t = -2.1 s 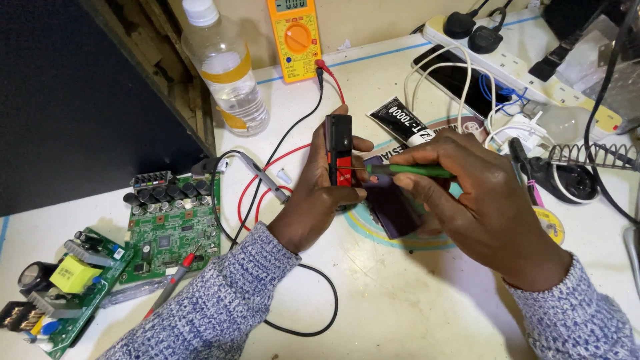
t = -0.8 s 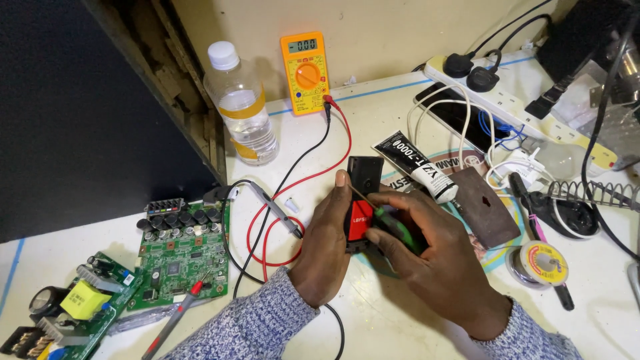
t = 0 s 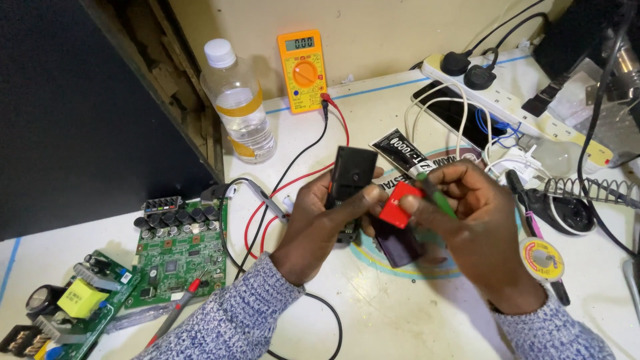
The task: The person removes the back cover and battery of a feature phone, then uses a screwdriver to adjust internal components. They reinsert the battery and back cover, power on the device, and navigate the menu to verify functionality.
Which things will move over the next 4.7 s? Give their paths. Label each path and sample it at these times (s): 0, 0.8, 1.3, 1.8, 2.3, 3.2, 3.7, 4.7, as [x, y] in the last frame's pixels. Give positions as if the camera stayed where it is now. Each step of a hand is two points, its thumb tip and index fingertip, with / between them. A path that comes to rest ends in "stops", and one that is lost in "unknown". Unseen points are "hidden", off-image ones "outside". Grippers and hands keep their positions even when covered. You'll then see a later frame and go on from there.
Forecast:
purple and black feature phone: [351, 190] [306, 177] [309, 173] [334, 180] [341, 183] [353, 191] stops
green-handled screwdriver: [432, 192] [453, 213] stops
red phone battery: [399, 205] hidden hidden [420, 224] stops
green SIM card: hidden hidden hidden [392, 170] [386, 178] [364, 195] [359, 194] [352, 195]
left hand: [374, 188]/[378, 172] [273, 152]/[314, 159] [281, 150]/[321, 146] [315, 156]/[335, 159] [324, 158]/[356, 159] [340, 163]/[372, 179] [344, 165]/[358, 189] [339, 162]/[367, 154]
right hand: [409, 203]/[429, 187] [349, 201]/[343, 187] [347, 198]/[351, 191] [397, 175]/[389, 158] [390, 180]/[383, 170] [372, 195]/[372, 185] [366, 192]/[369, 186] [361, 194]/[360, 195]

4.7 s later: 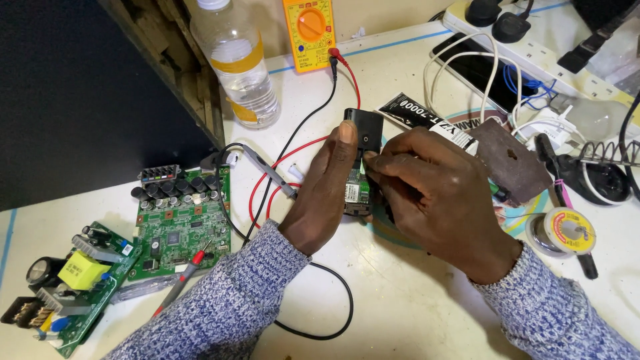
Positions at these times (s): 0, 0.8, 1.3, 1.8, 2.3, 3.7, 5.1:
purple and black feature phone: [362, 160] [356, 156] [355, 156] [357, 155] [359, 156] [352, 135] [368, 148]
green SIM card: [363, 167] [361, 162] [359, 163] [361, 162] [362, 163] [356, 144] hidden
left hand: [349, 128]/[381, 119] [334, 120]/[374, 143] [335, 122]/[374, 138] [332, 118]/[374, 148] [329, 116]/[382, 161] [330, 112]/[370, 138] [375, 166]/[366, 116]
right hand: [374, 166]/[372, 167] [377, 164]/[369, 146] [380, 164]/[365, 151] [384, 163]/[373, 151] [390, 161]/[385, 150] [393, 160]/[389, 141] [392, 160]/[388, 143]

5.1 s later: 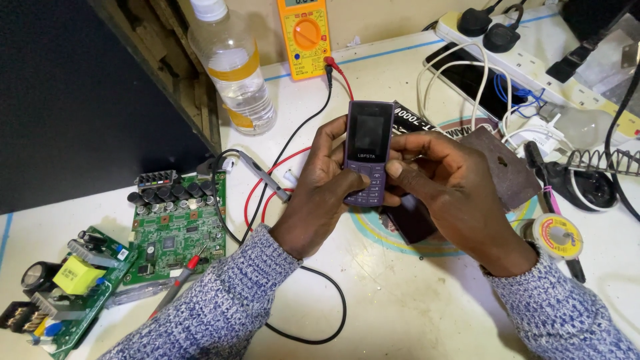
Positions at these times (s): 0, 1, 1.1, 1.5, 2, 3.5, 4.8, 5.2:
purple and black feature phone: [367, 154] [365, 157] [364, 157] [363, 158] [378, 161] [383, 160] stops
left hand: [374, 172]/[365, 123] [372, 170]/[362, 124] [372, 177]/[361, 127] [370, 172]/[359, 129] [364, 174]/[376, 124] [389, 187]/[390, 135] [384, 197]/[391, 131] [389, 186]/[390, 129]
right hand: [391, 167]/[387, 149] [386, 171]/[382, 153] [385, 171]/[379, 156] [383, 172]/[378, 159] [396, 157]/[392, 147] [403, 156]/[401, 146] stops

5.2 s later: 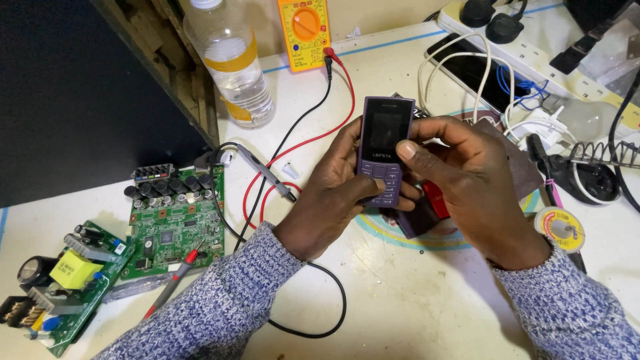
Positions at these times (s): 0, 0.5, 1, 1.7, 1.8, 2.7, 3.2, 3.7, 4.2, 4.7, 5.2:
purple and black feature phone: [384, 152] [378, 154] [387, 150] [385, 151] [385, 152] [331, 148] [329, 148] [334, 150] [336, 149] stops
green-handled screwdriver: hidden hidden hidden hidden hidden [445, 164] [453, 157] [394, 167] [399, 168] [407, 164] [415, 161]
left hand: [390, 180]/[391, 122] [392, 184]/[389, 127] [392, 182]/[390, 124] [386, 183]/[393, 129] [385, 181]/[392, 127] [329, 121]/[365, 112] [298, 108]/[365, 111] [304, 112]/[367, 110] [309, 112]/[365, 111] [313, 114]/[365, 112] [318, 115]/[368, 116]
right hand: [404, 148]/[404, 138] [397, 152]/[402, 148] [406, 147]/[407, 139] [405, 147]/[405, 140] [405, 147]/[405, 138] [449, 158]/[449, 157] [444, 163]/[455, 166] [402, 168]/[390, 158] [398, 168]/[389, 156] [400, 164]/[398, 152] [419, 154]/[402, 146]

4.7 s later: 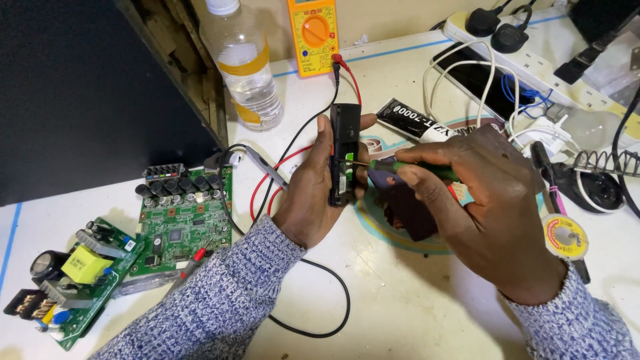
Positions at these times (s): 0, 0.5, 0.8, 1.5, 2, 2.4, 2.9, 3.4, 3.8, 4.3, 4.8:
purple and black feature phone: [344, 155] [346, 155] [348, 157] [348, 157] [344, 156] [338, 159] [411, 187] [336, 161] [347, 167] [357, 163] [363, 167]
green-handled screwdriver: [412, 168] [420, 165] [424, 159] [429, 163] [436, 158] [456, 151] [511, 123] [453, 147] [446, 147] [447, 144] [450, 142]
green SIM card: [349, 158] [351, 158] [353, 159] [352, 159] [349, 159] [347, 161] [345, 162] [343, 164] [353, 172] [360, 174] [363, 181]
left hand: [320, 118]/[371, 118] [326, 119]/[374, 121] [328, 119]/[376, 122] [328, 119]/[375, 120] [323, 118]/[371, 123] [370, 150]/[374, 131] [411, 210]/[428, 162] [369, 161]/[370, 128] [384, 170]/[383, 120] [390, 178]/[381, 113] [398, 173]/[387, 120]
right hand: [405, 168]/[404, 156] [424, 159]/[407, 151] [424, 165]/[420, 151] [419, 163]/[421, 152] [431, 168]/[440, 151] [450, 156]/[459, 145] [502, 120]/[524, 113] [441, 145]/[457, 134] [437, 145]/[449, 136] [444, 143]/[444, 132] [430, 152]/[446, 109]

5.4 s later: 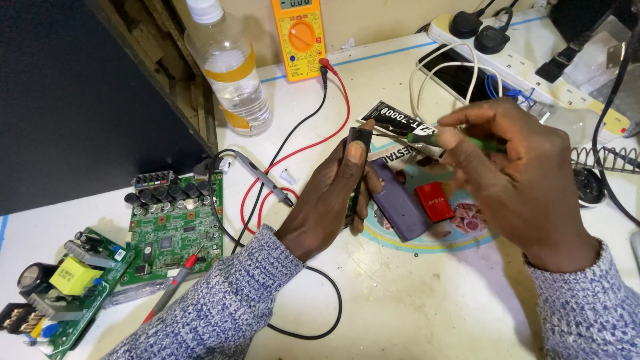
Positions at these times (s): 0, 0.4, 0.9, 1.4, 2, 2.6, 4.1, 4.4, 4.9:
purple and black feature phone: [357, 175] [356, 175] [352, 174] [334, 158] [380, 175] [317, 151] stops
green-handled screwdriver: [440, 141] [443, 136] [443, 139] [449, 148] [482, 128] [382, 204] [373, 200] stops
green SIM card: [353, 182] [354, 182] [353, 180] [342, 165] [333, 161] [325, 156] stops
left hand: [358, 142]/[375, 117] [348, 141]/[374, 119] [344, 137]/[375, 121] [376, 157]/[367, 131] [401, 190]/[405, 165] [290, 109]/[357, 112] [281, 110]/[342, 112] stops
right hand: [446, 134]/[449, 126] [439, 142]/[448, 120] [435, 145]/[445, 131] [442, 151]/[445, 140] [472, 124]/[480, 118] [366, 206]/[371, 197] [370, 201]/[352, 195] [381, 198]/[353, 209] [378, 199]/[380, 192]

